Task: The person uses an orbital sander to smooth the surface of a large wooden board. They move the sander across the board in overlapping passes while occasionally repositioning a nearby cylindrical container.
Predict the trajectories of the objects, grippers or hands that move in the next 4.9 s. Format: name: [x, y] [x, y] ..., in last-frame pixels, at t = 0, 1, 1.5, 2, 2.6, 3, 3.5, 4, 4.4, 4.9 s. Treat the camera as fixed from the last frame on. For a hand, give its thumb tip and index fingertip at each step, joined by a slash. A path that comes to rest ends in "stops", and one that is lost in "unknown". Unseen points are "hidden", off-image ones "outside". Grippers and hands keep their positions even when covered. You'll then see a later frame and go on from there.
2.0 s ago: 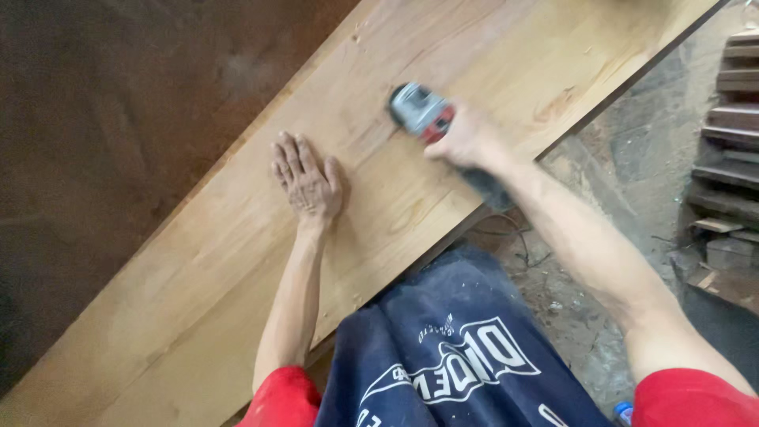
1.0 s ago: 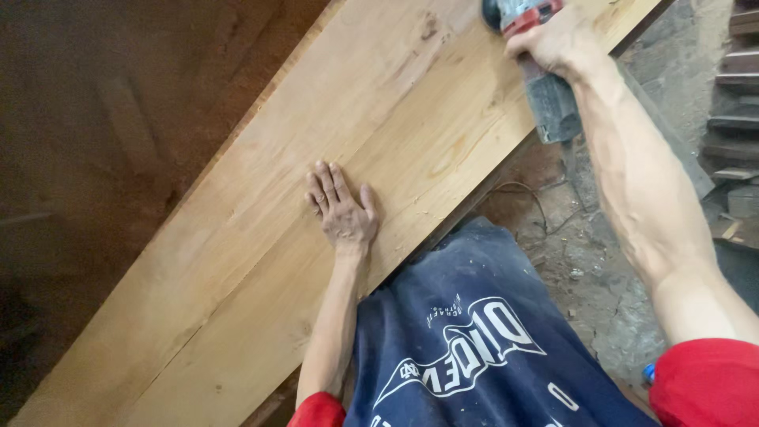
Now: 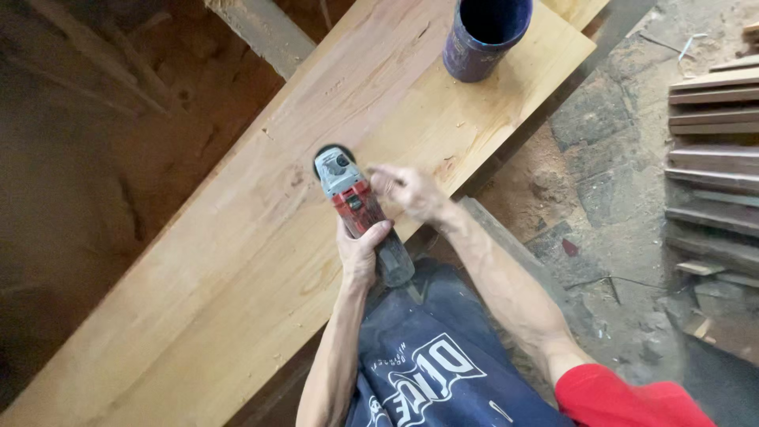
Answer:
gray and red power sander: [361, 211] [294, 359] [299, 306] [330, 220] [345, 128] outside outside outside outside outside
purple cylindrical container: [486, 33] [197, 256] [121, 242] stops
left hand: [384, 224]/[362, 200] [312, 349]/[283, 352] [330, 306]/[290, 307] [378, 250]/[334, 217] [394, 198]/[373, 168] [318, 88]/[280, 59] [323, 71]/[284, 37] [323, 77]/[288, 40] [324, 74]/[289, 39] [324, 69]/[287, 33]
right hand: [375, 183]/[372, 167] [230, 267]/[220, 249] [294, 303]/[292, 293] [332, 226]/[327, 207] [333, 142]/[349, 105] outside [374, 5]/outside outside outside outside

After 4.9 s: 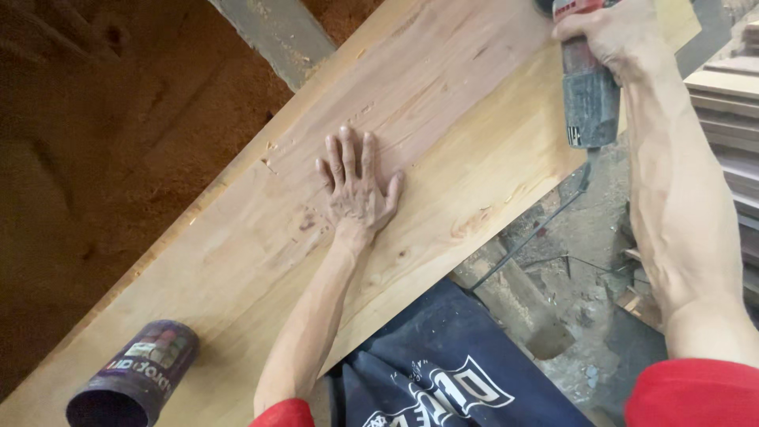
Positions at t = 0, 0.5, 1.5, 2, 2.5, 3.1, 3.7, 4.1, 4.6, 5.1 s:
gray and red power sander: [584, 42] [413, 152] [401, 110] [343, 155] [359, 166] [425, 201] [430, 225] [475, 201] [485, 173] [362, 259]
left hand: [398, 175]/[365, 133] [341, 169]/[297, 147] [348, 184]/[316, 163] [320, 216]/[285, 196] [319, 216]/[287, 198] [326, 215]/[292, 197] [337, 214]/[301, 196] [393, 229]/[364, 199] [389, 238]/[357, 211] [267, 273]/[228, 265]
right hand: [555, 34]/[565, 20] [396, 166]/[414, 124] [381, 129]/[389, 95] [328, 179]/[333, 148] [342, 196]/[345, 160] [397, 226]/[410, 187] [413, 238]/[429, 196] [452, 211]/[466, 181] [461, 185]/[467, 157] [354, 280]/[360, 234]

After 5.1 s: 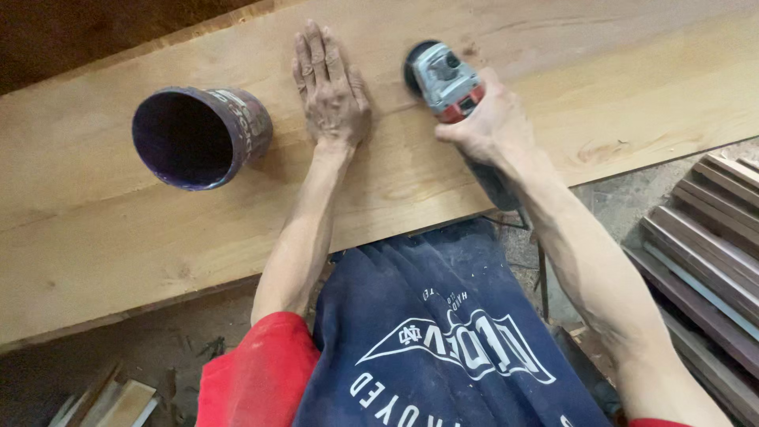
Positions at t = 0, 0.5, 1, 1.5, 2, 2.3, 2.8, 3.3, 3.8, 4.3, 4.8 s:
gray and red power sander: [465, 116] [434, 56] outside [745, 63] [522, 84] [448, 129] [651, 151] [514, 169] [409, 186] [647, 130] [699, 119]
left hand: [353, 65]/[322, 24] [367, 48]/outside [468, 67]/[464, 4] [488, 59]/outside [501, 83]/[505, 43] [442, 114]/[454, 80] [676, 126]/[694, 109] [513, 151]/[526, 128] [374, 170]/[367, 135] [499, 160]/[500, 110] [509, 164]/[508, 112]
right hand: [444, 131]/[477, 91] [414, 62]/[450, 29] outside [729, 44]/[748, 41] [495, 82]/[523, 56] [429, 129]/[451, 103] [627, 134]/[648, 115] [491, 162]/[511, 130] [391, 196]/[425, 167] [620, 126]/[637, 113] [674, 109]/[696, 97]

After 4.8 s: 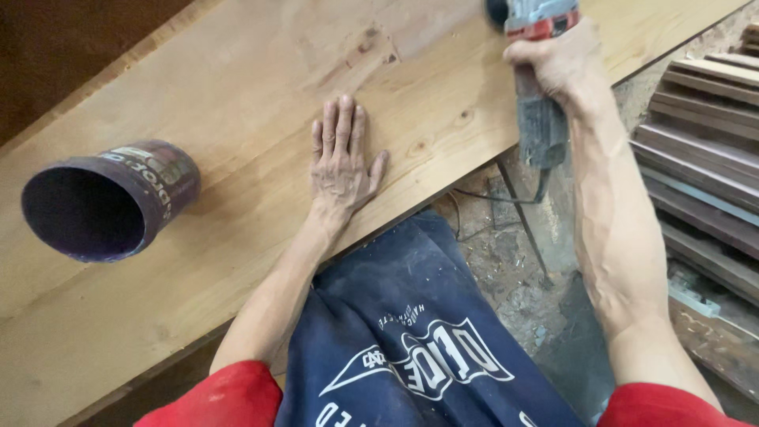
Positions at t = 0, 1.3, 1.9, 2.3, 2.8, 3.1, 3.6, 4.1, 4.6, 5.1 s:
gray and red power sander: [541, 53] [304, 201] [416, 139] [469, 114] [272, 218] [359, 176] [293, 201] [309, 190] [403, 126] [477, 109]
purple cylindrical container: [109, 202] [109, 202] [109, 202] [109, 202] [109, 202] [109, 202] [97, 335] [30, 388] stops
left hand: [384, 156]/[357, 108] [303, 159]/[301, 144] [448, 92]/[446, 80] [518, 44]/[513, 35] [249, 219]/[234, 211] [144, 258]/[70, 256] [86, 383]/[37, 368] [302, 175]/[297, 161] [433, 79]/[423, 82] [524, 58]/[514, 55]
right hand: [512, 52]/[532, 31] [292, 212]/[307, 174] [397, 163]/[407, 114] [437, 136]/[444, 89] [282, 216]/[277, 177] [332, 194]/[355, 147] [288, 224]/[298, 174] [298, 194]/[307, 165] [382, 146]/[398, 96] [450, 128]/[465, 82]

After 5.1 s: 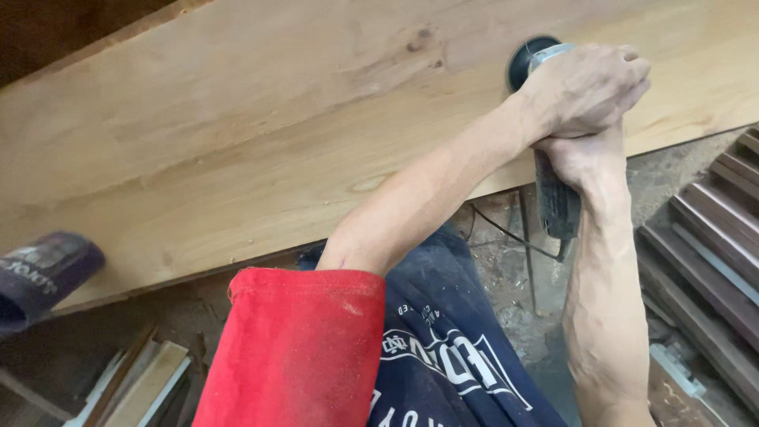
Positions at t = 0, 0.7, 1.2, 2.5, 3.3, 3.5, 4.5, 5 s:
gray and red power sander: [562, 126] [324, 159] [299, 171] [314, 152] [511, 108] [623, 89] [183, 104] [366, 74]
purple cylindrical container: [45, 280] [45, 280] [45, 280] [45, 280] [45, 280] [45, 280] [45, 280] [147, 274]
left hand: [634, 89]/[623, 83] [334, 119]/[333, 114] [301, 129]/[302, 125] [310, 106]/[310, 96] [385, 107]/[351, 60] [367, 109]/[330, 62] [211, 270]/[209, 274] [130, 260]/[95, 235]
right hand: [528, 135]/[561, 93] [314, 179]/[346, 147] [291, 187]/[322, 140] [301, 169]/[330, 126] [480, 114]/[529, 78] [587, 91]/[637, 55] [170, 133]/[194, 69] [331, 83]/[356, 38]

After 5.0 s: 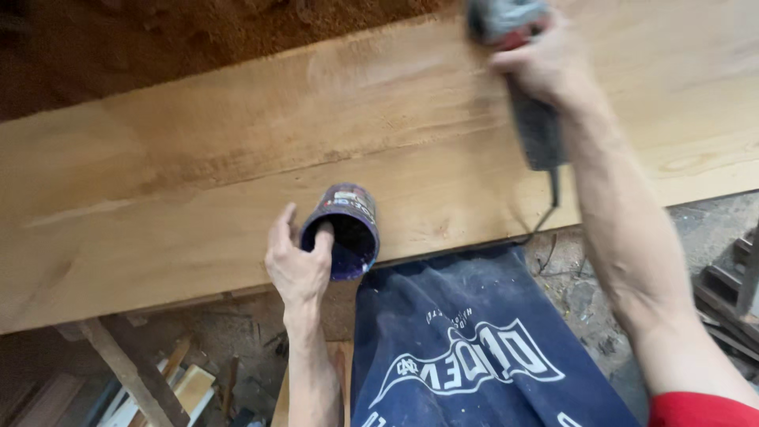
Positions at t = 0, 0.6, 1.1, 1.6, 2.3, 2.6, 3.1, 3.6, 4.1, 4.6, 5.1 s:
gray and red power sander: [524, 57] [484, 132] [436, 166] [540, 140] [494, 140] [434, 141] [638, 146] [614, 120] [467, 165] [399, 178] [504, 173]
purple cylindrical container: [342, 231] [321, 195] [290, 214] [290, 214] [290, 214] [290, 214] [290, 214] [290, 214] [290, 214] [253, 275] [311, 268]
left hand: [318, 223]/[290, 201] [294, 227]/[280, 191] [447, 160]/[444, 134] [586, 110]/[590, 94] [518, 104]/[525, 80] [450, 95]/[456, 83] [674, 109]/[703, 84] [658, 60]/[682, 29] [358, 240]/[326, 212] [234, 309]/[218, 295] [539, 130]/[545, 113]
right hand: [494, 66]/[515, 30] [464, 144]/[492, 103] [424, 172]/[437, 137] [524, 148]/[539, 123] [466, 145]/[492, 111] [422, 159]/[447, 102] [620, 138]/[641, 111] [588, 120]/[596, 94] [451, 183]/[472, 142] [394, 201]/[411, 152] [483, 184]/[500, 145]

